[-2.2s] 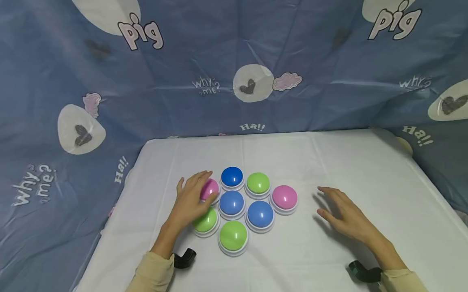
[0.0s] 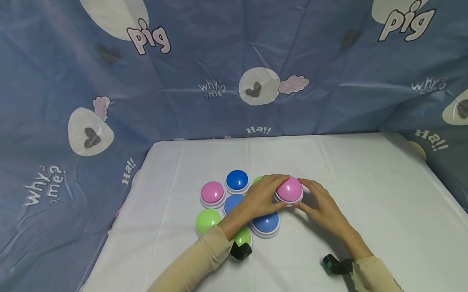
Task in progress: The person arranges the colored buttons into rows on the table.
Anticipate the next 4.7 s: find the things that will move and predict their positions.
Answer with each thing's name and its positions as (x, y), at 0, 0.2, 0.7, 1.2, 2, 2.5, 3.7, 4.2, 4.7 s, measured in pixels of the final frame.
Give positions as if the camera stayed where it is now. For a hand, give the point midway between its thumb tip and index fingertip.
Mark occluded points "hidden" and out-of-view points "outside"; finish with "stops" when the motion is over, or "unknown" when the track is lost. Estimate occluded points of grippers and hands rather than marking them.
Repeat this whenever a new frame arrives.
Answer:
pink push button: (290, 191) (283, 184) (264, 166) (254, 154) (247, 149) stops
left hand: (283, 190) (277, 183) (259, 166) (249, 154) (242, 149) (241, 148) (240, 147) (244, 149) (252, 172)
right hand: (290, 193) (285, 185) (267, 166) (256, 153) (248, 149) (247, 148) (250, 147) (261, 152) (265, 168)

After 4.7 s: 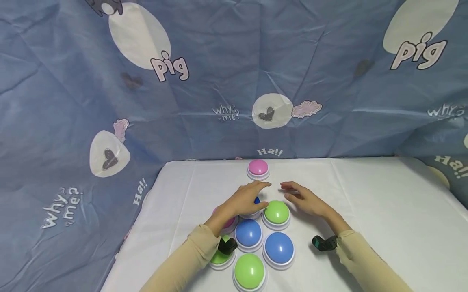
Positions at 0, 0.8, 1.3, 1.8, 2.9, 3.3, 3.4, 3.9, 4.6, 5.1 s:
green push button: (276, 214) (276, 214) (277, 214) (277, 214) (280, 198) (281, 184) (282, 180) (286, 172) (288, 168) (288, 167)
left hand: (265, 194) (269, 212) (270, 212) (272, 213) (275, 197) (277, 184) (277, 179) (281, 171) (282, 168) (282, 167)
right hand: (278, 189) (280, 209) (277, 213) (277, 213) (283, 199) (284, 185) (285, 181) (287, 172) (288, 168) (289, 167)

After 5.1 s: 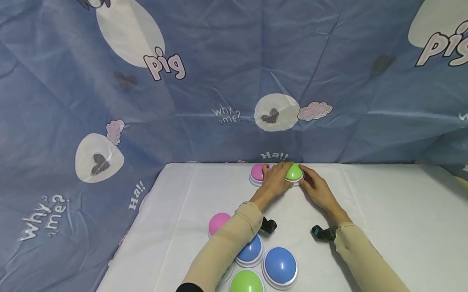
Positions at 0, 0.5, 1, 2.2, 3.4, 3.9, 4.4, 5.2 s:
dark blue push button: (245, 220) (245, 220) (245, 220) (245, 220) (245, 221) (255, 209) (274, 196) (295, 182)
left hand: (287, 172) (287, 173) (282, 172) (238, 211) (242, 215) (249, 204) (266, 192) (282, 180)
right hand: (295, 173) (295, 173) (299, 174) (261, 218) (260, 219) (264, 208) (281, 195) (300, 183)

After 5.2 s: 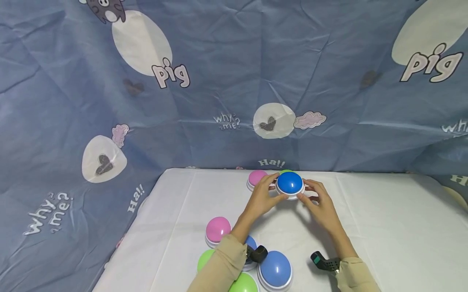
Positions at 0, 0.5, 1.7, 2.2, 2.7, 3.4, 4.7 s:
dark blue push button: (290, 184) (303, 181) (317, 181) stops
left hand: (279, 184) (293, 181) (306, 181) (308, 182) (308, 183) (310, 186) (275, 263)
right hand: (295, 187) (310, 184) (322, 187) (323, 188) (323, 189) (325, 190) (292, 238)

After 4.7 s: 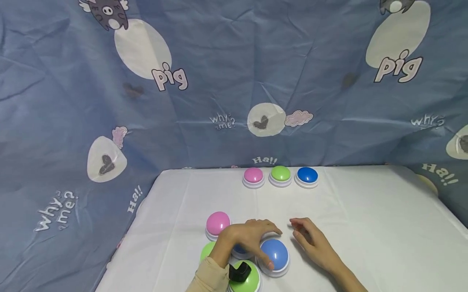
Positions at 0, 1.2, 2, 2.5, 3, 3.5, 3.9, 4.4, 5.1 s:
light blue push button: (273, 255) (277, 249) (299, 211) (320, 192) (330, 182) (334, 177) (333, 174) stops
left hand: (273, 249) (267, 248) (287, 209) (305, 192) (318, 185) (324, 184) (325, 183) (328, 184) (328, 200)
right hand: (287, 226) (277, 250) (301, 214) (322, 196) (332, 186) (336, 179) (336, 176) (335, 175) (337, 185)

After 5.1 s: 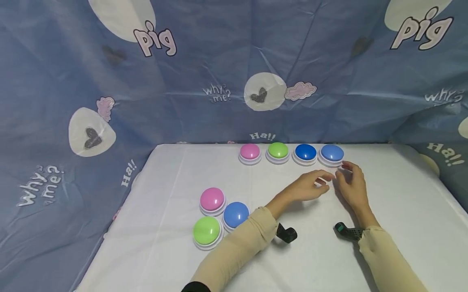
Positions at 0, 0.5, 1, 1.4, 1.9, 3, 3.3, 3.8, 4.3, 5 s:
green push button: (235, 252) (235, 252) (235, 252) (236, 254) (256, 255) (266, 246) (267, 231) (263, 191) (253, 176) (249, 174)
left hand: (325, 182) (280, 204) (238, 243) (232, 254) (258, 252) (264, 244) (263, 229) (260, 190) (249, 175) (245, 172)
right hand: (336, 167) (316, 184) (283, 218) (274, 232) (268, 242) (268, 243) (269, 230) (265, 192) (253, 176) (249, 174)

